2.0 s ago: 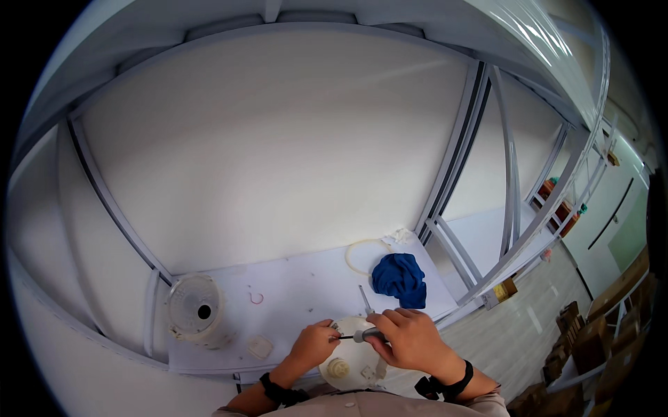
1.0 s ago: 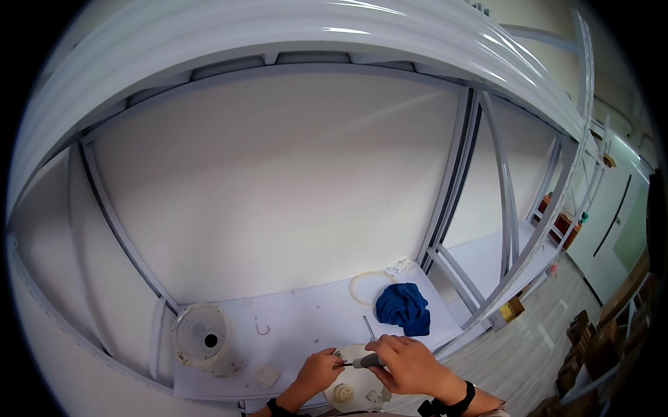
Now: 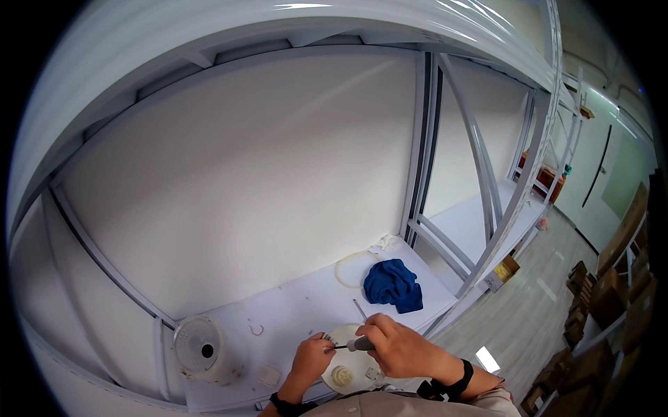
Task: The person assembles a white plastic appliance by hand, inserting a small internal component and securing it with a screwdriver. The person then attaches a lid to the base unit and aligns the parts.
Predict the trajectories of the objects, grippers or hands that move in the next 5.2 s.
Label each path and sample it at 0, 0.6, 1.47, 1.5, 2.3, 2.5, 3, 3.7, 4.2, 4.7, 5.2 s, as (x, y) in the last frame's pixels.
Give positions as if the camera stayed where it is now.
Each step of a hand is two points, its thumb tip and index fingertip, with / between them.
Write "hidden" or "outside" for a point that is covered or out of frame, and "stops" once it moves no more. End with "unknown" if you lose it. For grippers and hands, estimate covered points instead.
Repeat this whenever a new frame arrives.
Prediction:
round white plastic appliance lid: (353, 360) (355, 358) (350, 350) (350, 350) (333, 336) (344, 329) (394, 293) (417, 298) (400, 300) (367, 326) (344, 352)
gray-handled screwdriver with black shaft: (359, 344) (367, 338) (365, 324) (366, 320) (397, 321) (405, 318) (443, 312) (461, 313) (448, 312) (419, 322) (400, 340)
left hand: (334, 352)/(333, 346) (338, 349)/(337, 344) (331, 342)/(328, 336) (331, 343)/(328, 337) (306, 341)/(302, 341) (317, 337)/(314, 336) (341, 328)/(336, 321) (350, 333)/(347, 333) (364, 310)/(360, 308) (393, 320)/(392, 316) (370, 344)/(371, 337)
right hand: (360, 354)/(362, 331) (373, 346)/(372, 324) (371, 333)/(376, 318) (374, 329)/(379, 315) (384, 321)/(382, 314) (389, 322)/(384, 317) (431, 297)/(427, 292) (450, 300)/(446, 295) (435, 300)/(429, 295) (402, 319)/(394, 315) (381, 337)/(373, 334)

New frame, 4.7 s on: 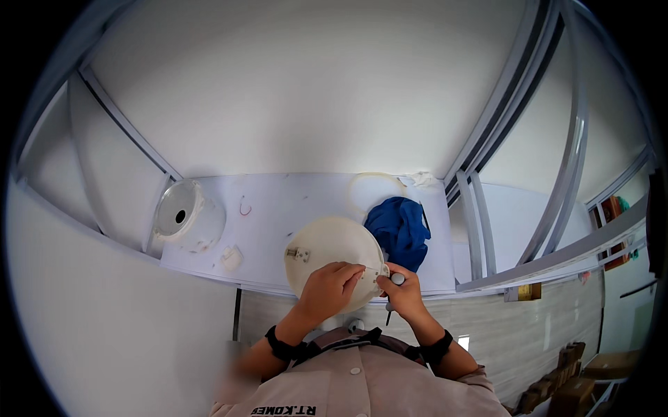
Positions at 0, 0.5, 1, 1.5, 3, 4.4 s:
round white plastic appliance lid: (334, 263) (299, 275) (287, 275) (282, 272) (291, 301) (290, 311)
gray-handled screwdriver with black shaft: (394, 293) (361, 297) (348, 298) (344, 293) (349, 287) (364, 301)
left hand: (358, 275)/(361, 270) (325, 283)/(331, 277) (311, 280)/(312, 277) (305, 278)/(306, 274) (280, 267)/(271, 246) (303, 297)/(292, 269)
right hand: (378, 277)/(375, 267) (345, 282)/(341, 273) (332, 283)/(329, 275) (325, 281)/(323, 273) (329, 291)/(325, 283) (357, 301)/(364, 288)

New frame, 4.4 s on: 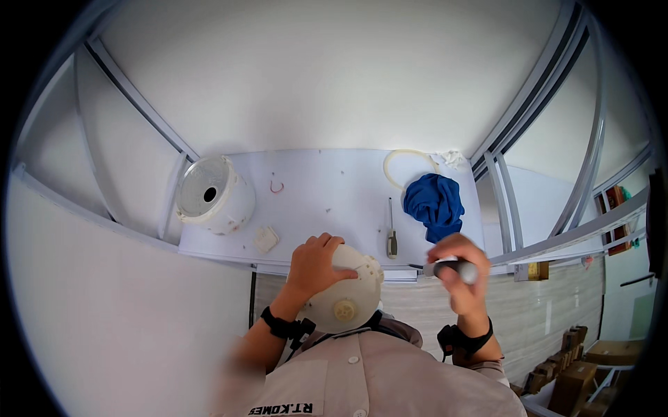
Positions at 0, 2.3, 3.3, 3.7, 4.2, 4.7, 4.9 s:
gray-handled screwdriver with black shaft: (444, 269) (389, 277) (388, 273) (389, 274) (392, 269) (394, 272) (389, 275)
right hand: (441, 269)/(439, 257) (385, 292)/(395, 267) (388, 284)/(396, 253) (392, 278)/(399, 257) (401, 280)/(402, 253) (398, 283)/(400, 257) (391, 286)/(395, 262)

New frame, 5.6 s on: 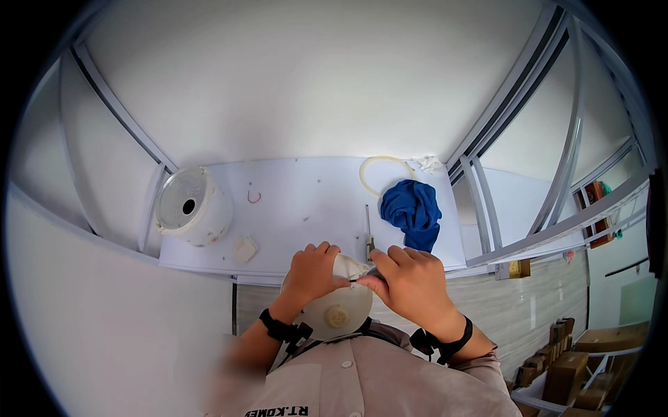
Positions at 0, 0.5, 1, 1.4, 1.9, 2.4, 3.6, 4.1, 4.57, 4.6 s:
round white plastic appliance lid: (332, 295) (333, 293) (336, 288) (334, 283) (328, 263) (322, 253) (322, 243) stops
gray-handled screwdriver with black shaft: (373, 275) (369, 277) (368, 274) (374, 273) (418, 242) (419, 243) (425, 253) (423, 248) (423, 230) (421, 229)
left hand: (346, 283)/(334, 254) (346, 281)/(336, 252) (348, 276)/(337, 249) (344, 271)/(330, 244) (325, 244)/(298, 233) (311, 236)/(284, 233) (354, 242)/(349, 238) (350, 239)/(348, 236) (344, 240)/(343, 238) (344, 240)/(342, 238)
right hand: (367, 286)/(377, 260) (370, 283)/(370, 263) (366, 285)/(366, 264) (376, 286)/(375, 261) (418, 240)/(435, 223) (413, 243)/(428, 224) (419, 254)/(432, 235) (418, 249)/(429, 230) (428, 231)/(444, 213) (427, 230)/(442, 212)

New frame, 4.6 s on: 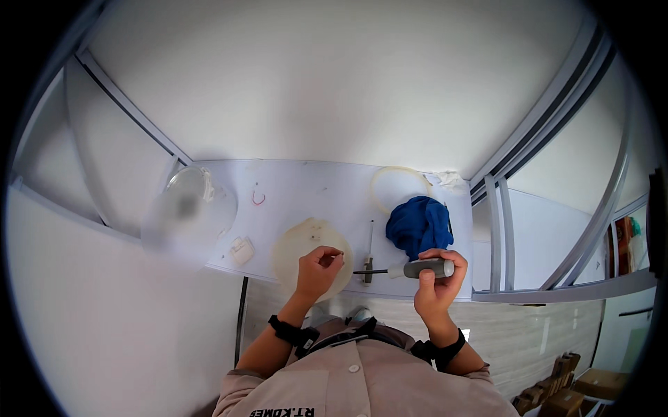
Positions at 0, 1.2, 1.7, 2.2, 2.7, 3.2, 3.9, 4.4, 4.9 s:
gray-handled screwdriver with black shaft: (412, 269) (364, 268) (361, 263) (353, 240) (345, 230) (338, 227) (334, 227) (337, 233) (331, 234)
small metal screw: (341, 253) (323, 240) (323, 251) (313, 238) hidden hidden hidden hidden hidden
left hand: (339, 257)/(339, 254) (314, 238)/(318, 236) (324, 255)/(327, 252) (314, 257)/(323, 239) (314, 255)/(323, 238) (315, 257)/(325, 240) (314, 261)/(326, 245) (316, 261)/(327, 243) (328, 246)/(338, 227)
right hand: (418, 272)/(442, 252) (374, 278)/(400, 272) (364, 274)/(393, 255) (351, 245)/(374, 228) (342, 232)/(365, 212) (333, 231)/(351, 208) (324, 233)/(342, 213) (325, 234)/(349, 212) (323, 240)/(331, 217)

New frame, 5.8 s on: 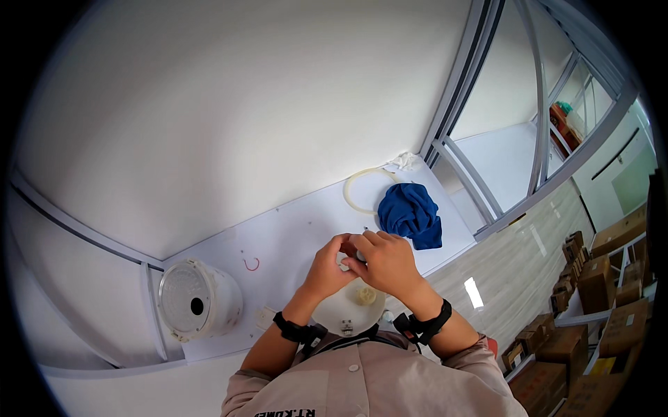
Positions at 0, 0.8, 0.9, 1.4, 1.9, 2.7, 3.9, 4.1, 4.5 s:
round white plastic appliance lid: (347, 295) (334, 287) (334, 289) (342, 298) (343, 299) (344, 301) (344, 302) (343, 302) (333, 303)
gray-handled screwdriver with black shaft: (358, 255) (369, 269) (370, 273) (382, 282) (384, 281) (388, 283) (392, 288) (391, 289) (406, 257)
left hand: (361, 266)/(353, 237) (358, 281)/(342, 253) (356, 282)/(339, 254) (336, 289)/(327, 260) (338, 293)/(328, 261) (340, 295)/(328, 262) (340, 295)/(331, 263) (339, 295)/(328, 264) (318, 284)/(305, 277)
right hand: (352, 261)/(355, 243) (364, 273)/(369, 259) (369, 280)/(375, 266) (391, 291)/(391, 270) (392, 286)/(394, 262) (392, 288)/(397, 271) (398, 291)/(402, 280) (398, 293)/(400, 282) (416, 262)/(424, 254)

